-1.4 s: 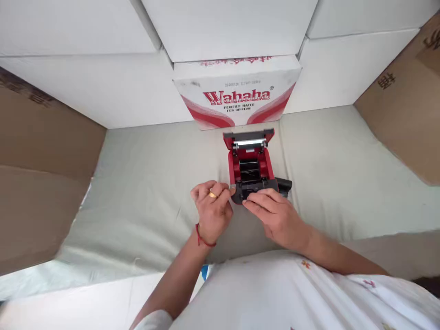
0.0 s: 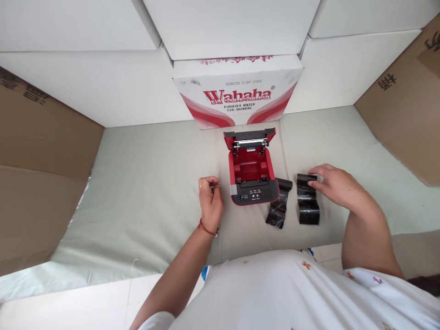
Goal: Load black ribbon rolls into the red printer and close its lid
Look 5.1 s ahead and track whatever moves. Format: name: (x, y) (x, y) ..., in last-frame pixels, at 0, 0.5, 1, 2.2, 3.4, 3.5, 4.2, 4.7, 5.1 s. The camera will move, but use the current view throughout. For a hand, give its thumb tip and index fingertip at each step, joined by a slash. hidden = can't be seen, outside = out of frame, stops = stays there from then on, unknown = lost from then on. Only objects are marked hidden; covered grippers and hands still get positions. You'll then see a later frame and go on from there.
black ribbon roll: (282, 194) (300, 187) (253, 168) (251, 186) (251, 186) (251, 186) (251, 186) (247, 171) (254, 166)
left hand: (218, 184)/(218, 184) (221, 191)/(226, 192) (219, 192)/(224, 188) (258, 209)/(267, 199) (230, 185)/(227, 168) (233, 185)/(226, 162) (236, 187)/(224, 158) (227, 180)/(220, 187) (221, 173)/(209, 192)
right hand: (311, 179)/(308, 174) (301, 191)/(293, 186) (258, 165)/(252, 158) (257, 146)/(252, 129) (262, 202)/(244, 199) (262, 205)/(244, 203) (273, 195)/(254, 191) (259, 166)/(254, 171) (261, 171)/(258, 165)

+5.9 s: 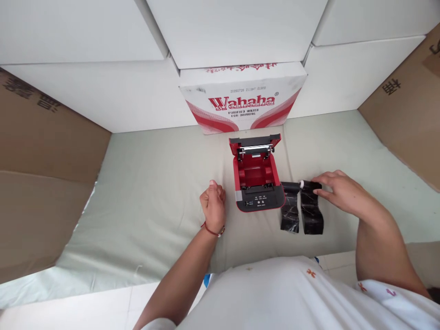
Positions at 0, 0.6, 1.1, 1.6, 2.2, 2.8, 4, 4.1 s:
red and black printer lid: (255, 144) (255, 144) (255, 144) (255, 144) (255, 144) (254, 162) (253, 146) (253, 146)
black ribbon roll: (311, 192) (288, 191) (252, 176) (250, 173) (256, 192) stops
left hand: (212, 179)/(216, 202) (225, 188)/(226, 188) (230, 196)/(232, 194) (250, 211)/(259, 204) (249, 208)/(254, 202) (254, 211)/(255, 211) (237, 190)/(231, 177) (237, 188)/(230, 170)
right hand: (315, 187)/(310, 182) (297, 191)/(284, 181) (262, 174)/(258, 172) (257, 168)/(254, 165) (251, 169)/(249, 173) (271, 180)/(262, 167) (259, 216)/(243, 209) (259, 215)/(244, 210)

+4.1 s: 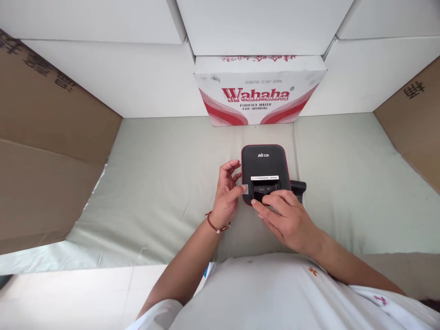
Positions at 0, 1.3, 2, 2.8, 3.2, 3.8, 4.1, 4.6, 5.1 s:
red and black printer lid: (264, 162) (264, 162) (264, 162) (264, 162) (264, 162) (264, 162) (262, 147) (264, 161) (265, 163)
black ribbon roll: (264, 188) (260, 171) (317, 192) (272, 177) (321, 190) stops
black ribbon roll: (298, 188) (298, 188) (298, 188) (270, 173) (260, 167) (260, 173) stops
left hand: (244, 182)/(237, 163) (246, 186)/(241, 162) (244, 185)/(241, 162) (244, 185)/(241, 163) (245, 192)/(242, 174) (257, 211)/(267, 206) (268, 210)/(282, 203) (268, 207)/(283, 204) (244, 188)/(245, 176)
right hand: (265, 210)/(250, 204) (267, 170)/(264, 166) (319, 185)/(317, 182) (279, 176)/(272, 167) (267, 167)/(263, 162) (273, 141)/(266, 129) (271, 156)/(264, 139) (276, 185)/(263, 175) (277, 201)/(258, 198)

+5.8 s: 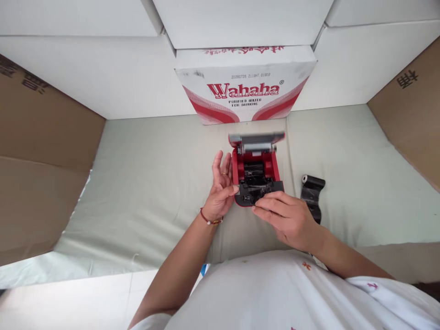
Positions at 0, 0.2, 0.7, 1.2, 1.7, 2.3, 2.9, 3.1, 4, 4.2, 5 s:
red and black printer lid: (256, 142) (257, 137) (257, 137) (257, 137) (257, 137) (257, 137) (257, 137) (257, 137) (256, 161) (255, 160) (256, 137)
black ribbon roll: (313, 187) (313, 187) (313, 187) (313, 187) (312, 188) (274, 174) (253, 166) (251, 169) (257, 188) stops
black ribbon roll: (253, 171) (253, 171) (251, 169) (304, 180) (280, 219) stops
left hand: (241, 186)/(222, 151) (238, 185)/(228, 155) (225, 171)/(229, 162) (233, 182)/(228, 187) (235, 182)/(231, 189) (234, 182)/(233, 189) (252, 210)/(260, 200) (254, 208)/(262, 200) (256, 208)/(266, 203) (253, 208)/(263, 203) (240, 186)/(216, 151)
right hand: (267, 209)/(252, 211) (272, 182)/(255, 180) (262, 167)/(258, 168) (304, 179)/(303, 176) (318, 183)/(314, 179) (278, 173)/(271, 163) (259, 163)/(255, 158) (252, 165)/(248, 159) (278, 181)/(261, 173) (278, 180)/(260, 174) (260, 211)/(241, 207)

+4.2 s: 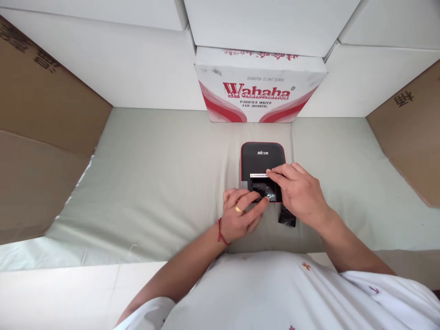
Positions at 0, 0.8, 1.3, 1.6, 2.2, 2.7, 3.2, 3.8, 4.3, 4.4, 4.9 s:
red and black printer lid: (263, 159) (267, 137) (267, 137) (267, 137) (267, 137) (267, 137) (267, 137) (267, 137) (267, 137) (267, 137) (263, 157)
black ribbon roll: (263, 187) (263, 187) (258, 170) (257, 169) (322, 175) (307, 219) stops
black ribbon roll: (287, 216) (287, 216) (287, 216) (287, 216) (287, 216) (293, 190) (290, 188) (260, 163) (265, 185) stops
left hand: (257, 205)/(268, 201) (246, 183)/(224, 148) (246, 184)/(240, 155) (245, 184)/(240, 156) (246, 184)/(240, 156) (245, 183)/(240, 157) (245, 184)/(241, 157) (245, 197)/(254, 184) (264, 208)/(280, 200) stops
right hand: (283, 180)/(265, 174) (265, 209)/(247, 203) (268, 168)/(262, 166) (265, 165)/(262, 168) (321, 180)/(319, 173) (297, 187)/(292, 180) (298, 190)/(286, 177) (267, 162)/(260, 152) (272, 153)/(264, 150) (282, 139)/(274, 130) (286, 174)/(265, 171)

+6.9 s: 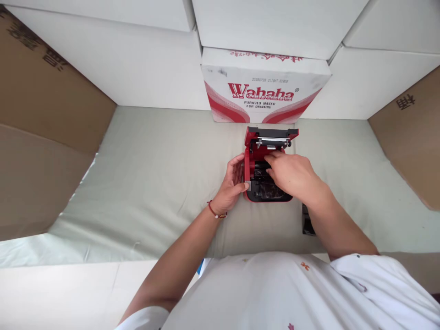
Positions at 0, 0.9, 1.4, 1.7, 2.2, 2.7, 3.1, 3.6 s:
black ribbon roll: (307, 219) (307, 219) (307, 219) (307, 219) (310, 197) (298, 176) (266, 165) (264, 165)
black ribbon roll: (262, 170) (267, 170) (302, 189) (293, 212) stops
left hand: (250, 185)/(244, 157) (250, 185)/(243, 157) (249, 185)/(243, 157) (248, 185)/(243, 157) (249, 185)/(243, 157) (243, 183)/(238, 162) (262, 211)/(271, 202) (266, 211)/(279, 207)
right hand: (272, 168)/(268, 166) (273, 172)/(268, 163) (308, 182)/(303, 177) (318, 189)/(313, 184) (312, 198)/(304, 192) (298, 177)/(290, 165) (268, 164)/(261, 155) (267, 160)/(261, 153)

